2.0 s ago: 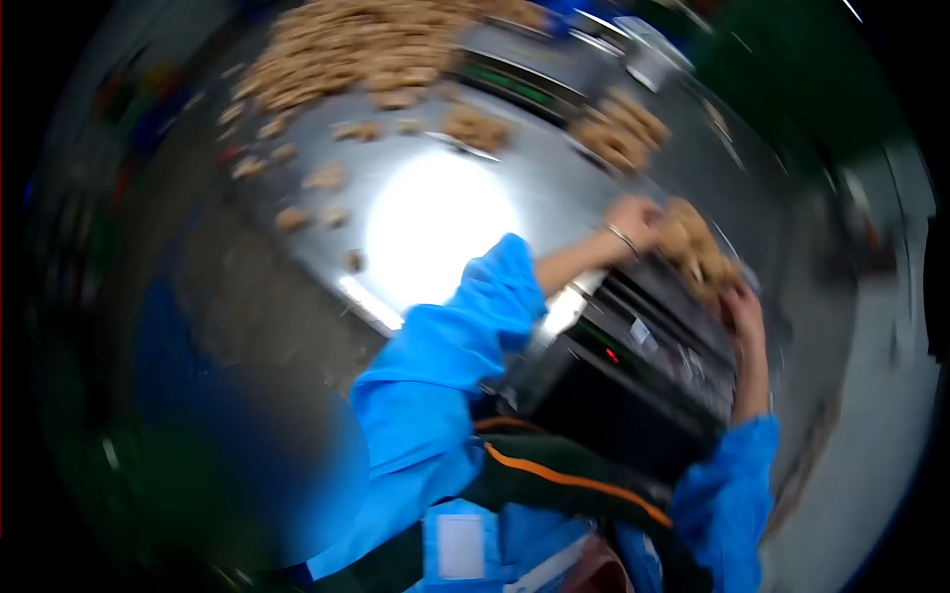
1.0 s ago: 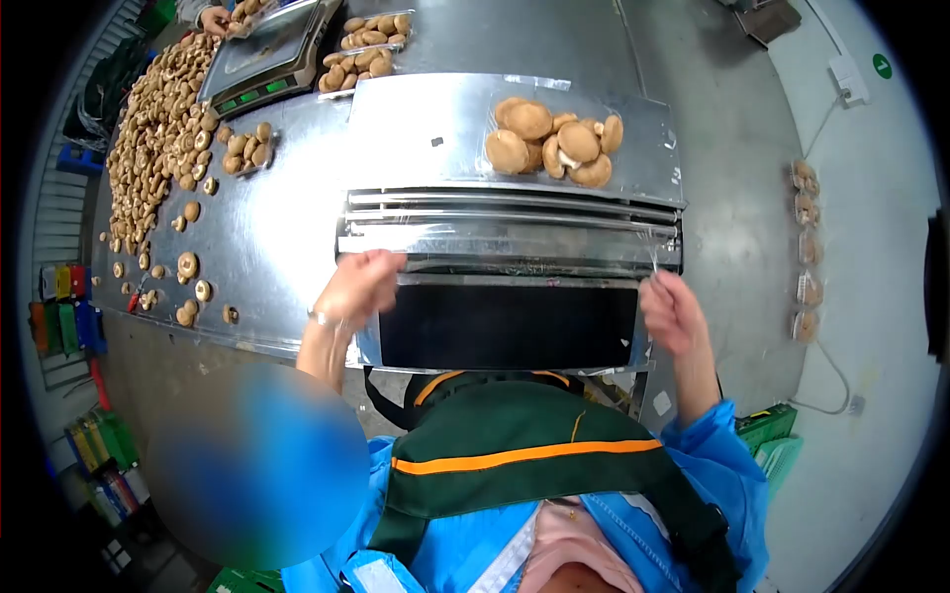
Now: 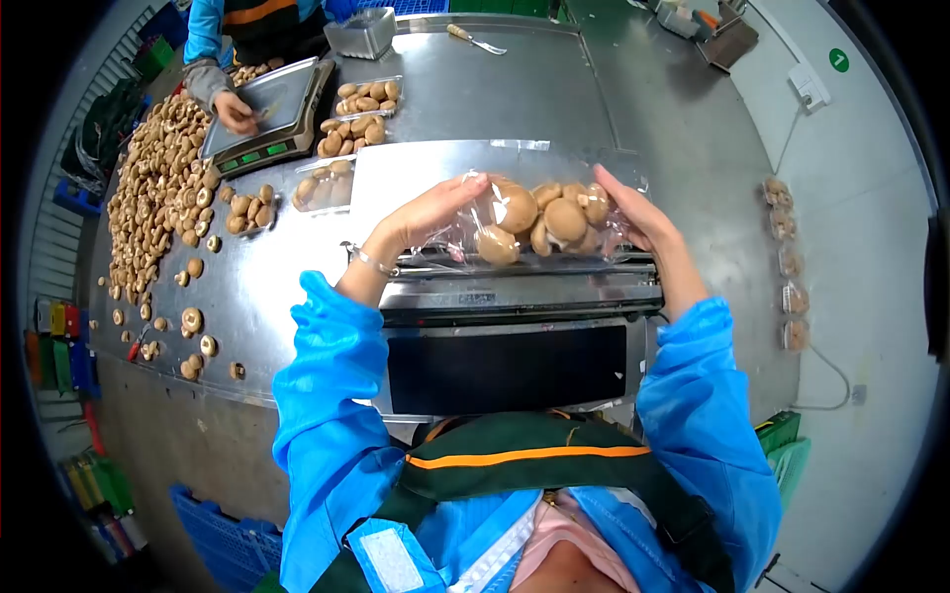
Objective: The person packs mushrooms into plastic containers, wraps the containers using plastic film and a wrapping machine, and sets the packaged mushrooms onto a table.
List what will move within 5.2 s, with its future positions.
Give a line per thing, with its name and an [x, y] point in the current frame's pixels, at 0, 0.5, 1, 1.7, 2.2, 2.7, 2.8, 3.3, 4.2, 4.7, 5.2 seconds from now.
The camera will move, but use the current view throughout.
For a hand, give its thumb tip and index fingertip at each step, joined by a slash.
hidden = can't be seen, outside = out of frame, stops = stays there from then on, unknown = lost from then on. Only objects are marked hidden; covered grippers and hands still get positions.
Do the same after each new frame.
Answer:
clear plastic tray of mushrooms: [540, 219] [532, 358] [503, 400] [494, 432] [513, 467] [691, 355] [723, 370] [789, 389] [796, 368] stops
clear plastic wrapping film: [527, 245] [519, 344] [496, 285] [496, 285] [496, 285] [496, 285] [496, 285] [496, 285] [496, 285] [496, 285] hidden
left hand: [485, 174]/[502, 190] [434, 360]/[445, 365] [395, 355]/[412, 362] [366, 414]/[378, 422] [504, 418]/[519, 414] [685, 386]/[674, 332] [719, 407]/[729, 359] [608, 393]/[615, 383] [452, 496]/[446, 488] [389, 490]/[378, 482] [360, 513]/[359, 509]
right hand: [603, 171]/[579, 200] [606, 337]/[583, 347] [618, 378]/[606, 393] [586, 428]/[580, 432] [559, 462]/[553, 443] [735, 387]/[715, 357] [752, 393]/[737, 374] [793, 387]/[787, 396] [767, 235]/[765, 225] [285, 174]/[284, 168] [270, 212]/[275, 206]

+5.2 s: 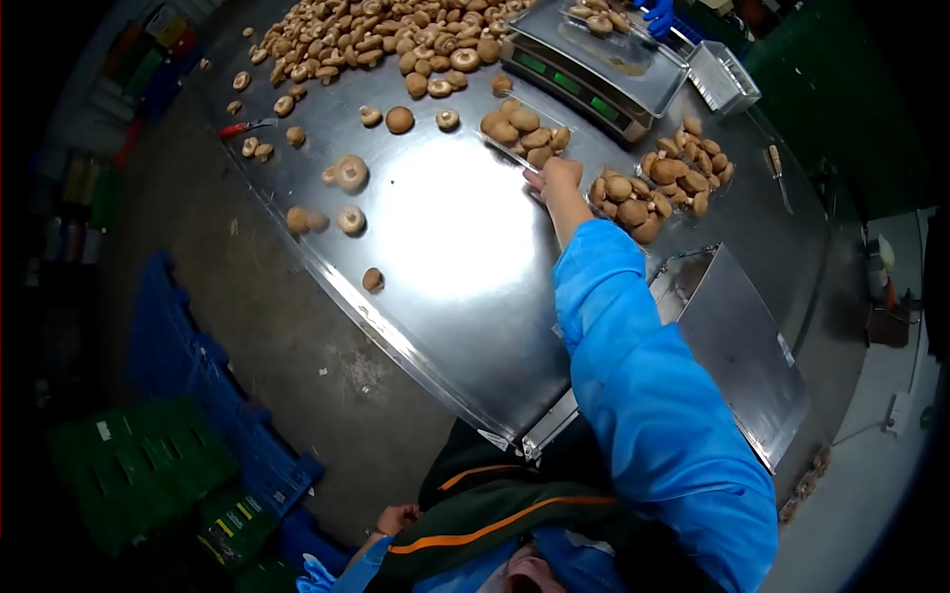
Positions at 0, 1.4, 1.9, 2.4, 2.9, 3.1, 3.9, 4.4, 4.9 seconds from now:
clear plastic tray of mushrooms: [524, 135] [760, 395] [760, 395] [760, 395] [762, 436] [727, 515] [668, 498] [587, 512] [637, 569]
clear plastic wrapping film: hidden [679, 410] [674, 436] [741, 353] [710, 405] [691, 460] [674, 415] stops
left hand: [417, 515]/[416, 510] [693, 429]/[675, 420] [684, 449]/[665, 458] [814, 314]/[811, 320] [795, 415]/[777, 402] [759, 499]/[748, 473] [640, 451]/[636, 460] [522, 468]/[522, 476] [675, 541]/[679, 516]
right hand: [550, 160]/[554, 157] [749, 489]/[750, 490] [745, 515]/[738, 522] [837, 377]/[827, 367] [807, 445]/[782, 435] [776, 526]/[760, 500] [693, 529]/[686, 521] [642, 541]/[635, 546] [651, 583]/[635, 559]

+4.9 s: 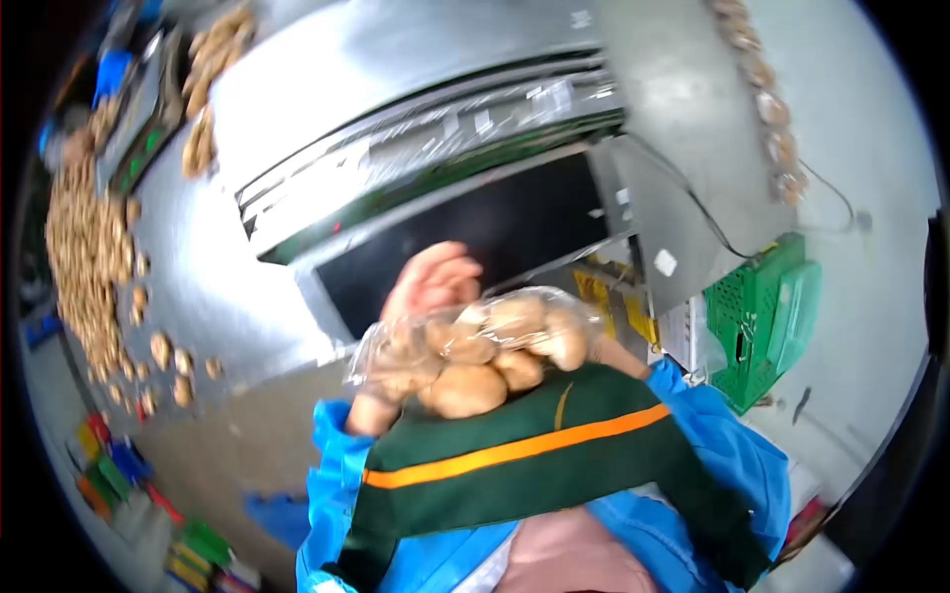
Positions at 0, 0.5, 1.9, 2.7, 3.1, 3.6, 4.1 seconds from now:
clear plastic tray of mushrooms: [487, 353] [752, 214] [794, 225] stops
clear plastic tray of mushrooms: [93, 121] [93, 121] [93, 121] [93, 121] [168, 195] [115, 204] [386, 49]
left hand: [415, 300]/[444, 247] [751, 263]/[755, 201] [798, 185]/[804, 172] [75, 300]/[46, 249] [145, 238]/[149, 236] [93, 270]/[99, 271] [314, 96]/[308, 106]
right hand: [554, 343]/[511, 328] [769, 249]/[756, 228] [770, 161]/[777, 156] unknown

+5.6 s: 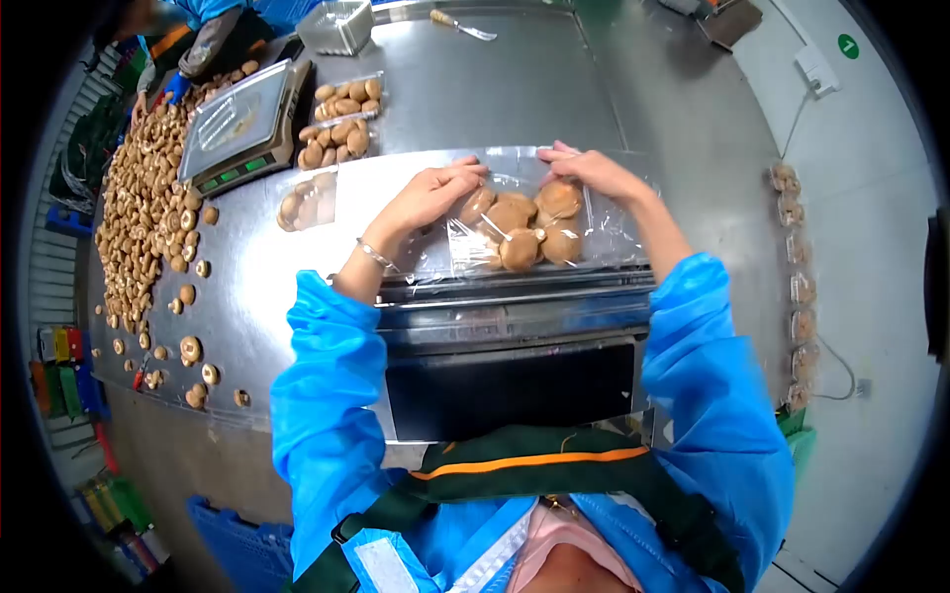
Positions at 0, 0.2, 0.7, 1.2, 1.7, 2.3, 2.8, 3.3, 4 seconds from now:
clear plastic tray of mushrooms: [520, 225] [524, 239] [538, 420] [527, 428] [515, 459] [742, 365] [768, 191] [765, 183] [760, 172]
clear plastic wrapping film: [520, 230] [521, 248] [527, 354] [520, 321] stops
left hand: [468, 170]/[485, 183] [466, 196]/[483, 195] [429, 409]/[445, 396] [395, 392]/[405, 400] [501, 452]/[507, 434] [706, 389]/[720, 342] [578, 392]/[573, 391] unknown
right hand: [557, 161]/[544, 168] [588, 188]/[568, 196] [615, 378]/[592, 357] [644, 395]/[638, 409] [535, 452]/[537, 446] [731, 393]/[721, 365] [764, 199]/[761, 197] unknown

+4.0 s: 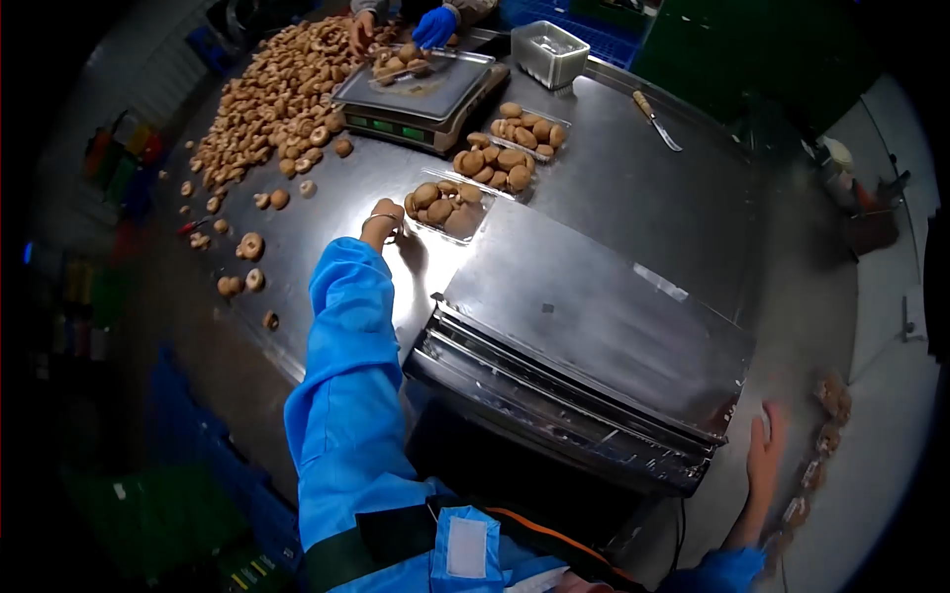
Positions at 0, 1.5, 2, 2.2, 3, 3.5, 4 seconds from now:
clear plastic tray of mushrooms: [445, 208] [625, 344] [625, 344] [625, 344] [552, 523] [532, 486] [468, 516]
clear plastic wrapping film: [557, 415] [578, 410] [623, 420] [629, 319] [555, 470] [562, 423] [562, 423]
left hand: [397, 205]/[395, 211] [507, 390]/[483, 382] [472, 291]/[507, 335] [621, 234]/[631, 248] [456, 514]/[499, 478] [457, 431]/[469, 443] [443, 488]/[453, 487]
right hand: [758, 421]/[766, 404] [659, 459]/[667, 466] [811, 484]/[810, 488] [727, 284]/[711, 278] [642, 530]/[622, 505] [607, 531]/[590, 542] [509, 527]/[514, 522]

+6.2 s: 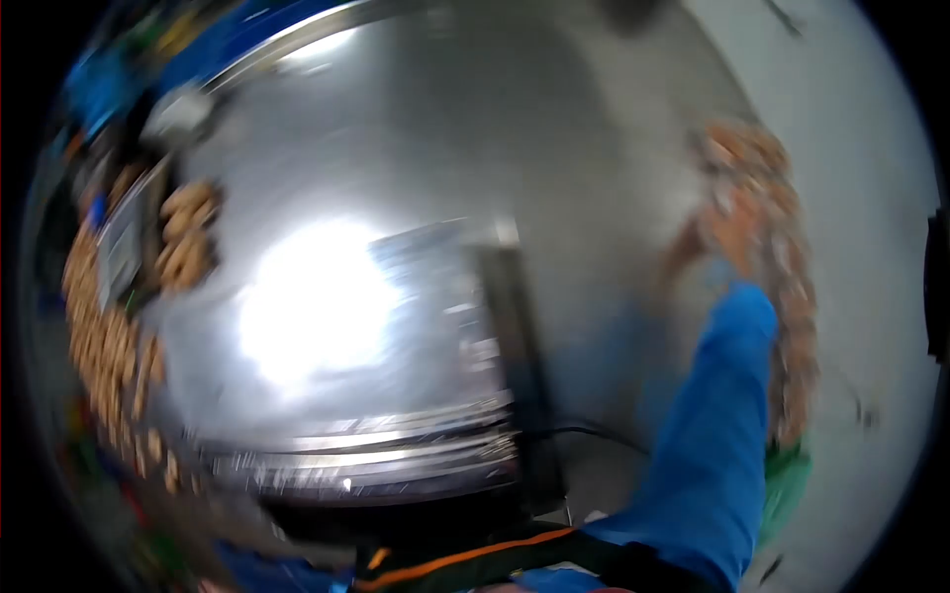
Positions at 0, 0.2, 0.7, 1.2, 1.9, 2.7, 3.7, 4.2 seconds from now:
clear plastic tray of mushrooms: [76, 312] [76, 312] [76, 312] [113, 391] [211, 471] [190, 521] outside [328, 557]
clear plastic wrapping film: [364, 474] [364, 474] [364, 474] [364, 474] [364, 474] [290, 551] [292, 538] [287, 493]

